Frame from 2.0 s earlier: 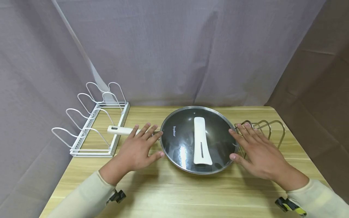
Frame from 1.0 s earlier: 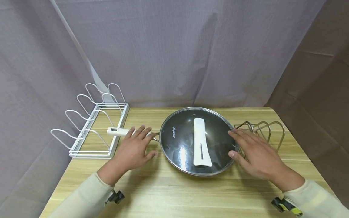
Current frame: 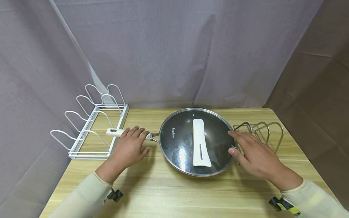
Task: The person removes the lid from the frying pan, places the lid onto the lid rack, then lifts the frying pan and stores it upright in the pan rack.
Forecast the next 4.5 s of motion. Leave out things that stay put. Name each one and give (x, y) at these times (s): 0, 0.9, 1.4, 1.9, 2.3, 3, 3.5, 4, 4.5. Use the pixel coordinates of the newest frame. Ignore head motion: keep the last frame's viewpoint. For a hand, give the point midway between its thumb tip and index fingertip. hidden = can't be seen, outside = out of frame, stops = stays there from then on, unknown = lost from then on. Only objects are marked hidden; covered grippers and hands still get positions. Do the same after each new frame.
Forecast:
left hand: (155, 139) (151, 137) (150, 138) (150, 138) (150, 137) stops
right hand: (234, 140) (233, 140) (233, 139) (234, 137) (234, 136) (231, 136) (229, 137) (226, 138) (222, 138)

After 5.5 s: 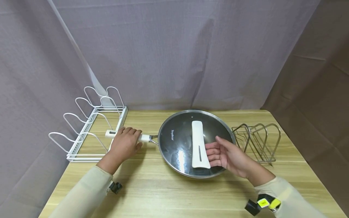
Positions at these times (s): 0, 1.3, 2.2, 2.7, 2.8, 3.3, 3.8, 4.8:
right hand: (214, 142) (206, 146) (202, 148) (199, 149) stops

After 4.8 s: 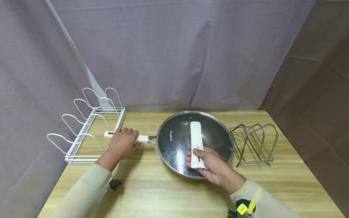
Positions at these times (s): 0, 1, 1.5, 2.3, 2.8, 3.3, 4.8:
glass lid with white handle: (195, 144) (195, 144) (196, 144) (196, 144) (196, 142) (197, 140) (203, 136)
right hand: (197, 149) (196, 148) (197, 149) (197, 149) (197, 146) (198, 145) (204, 142)

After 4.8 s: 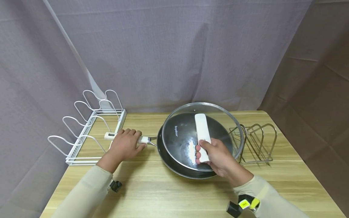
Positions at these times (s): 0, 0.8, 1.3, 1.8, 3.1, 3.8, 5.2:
glass lid with white handle: (202, 137) (206, 134) (209, 132) (212, 131) (218, 126) (221, 123) (229, 118)
left hand: (149, 140) (154, 139) (158, 140) (162, 140) (165, 143) (167, 143) (170, 144)
right hand: (203, 142) (205, 141) (208, 140) (210, 139) (213, 136) (215, 137) (220, 136)

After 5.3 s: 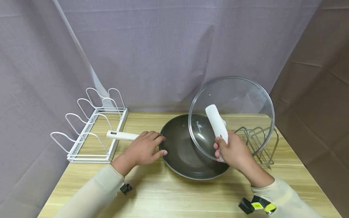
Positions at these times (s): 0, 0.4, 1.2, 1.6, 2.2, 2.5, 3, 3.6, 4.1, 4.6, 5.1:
glass lid with white handle: (232, 119) (234, 119) (236, 119) (238, 119) (241, 117) (241, 117) (244, 117) (247, 116) (250, 115) (252, 115) (252, 114)
left hand: (172, 145) (173, 145) (176, 144) (177, 145) (180, 146) (180, 146) (182, 146) (184, 146) (185, 145) (187, 144) (190, 145)
right hand: (222, 138) (223, 138) (226, 139) (227, 139) (229, 138) (230, 138) (233, 137) (235, 138) (237, 137) stops

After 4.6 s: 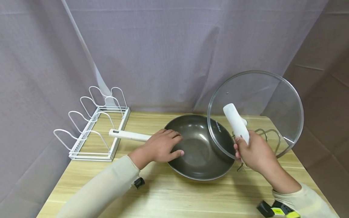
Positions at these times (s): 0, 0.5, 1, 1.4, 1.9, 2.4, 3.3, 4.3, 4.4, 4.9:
glass lid with white handle: (255, 116) (256, 116) (259, 115) (262, 114) (263, 114) (265, 114) (268, 113) (270, 112) (270, 111) (274, 112)
left hand: (189, 145) (192, 145) (194, 144) (197, 144) (199, 144) (202, 144) (206, 144) (211, 143) (211, 143) (215, 144)
right hand: (241, 138) (241, 138) (243, 138) (245, 137) (247, 137) (248, 138) (251, 136) (252, 136) stops

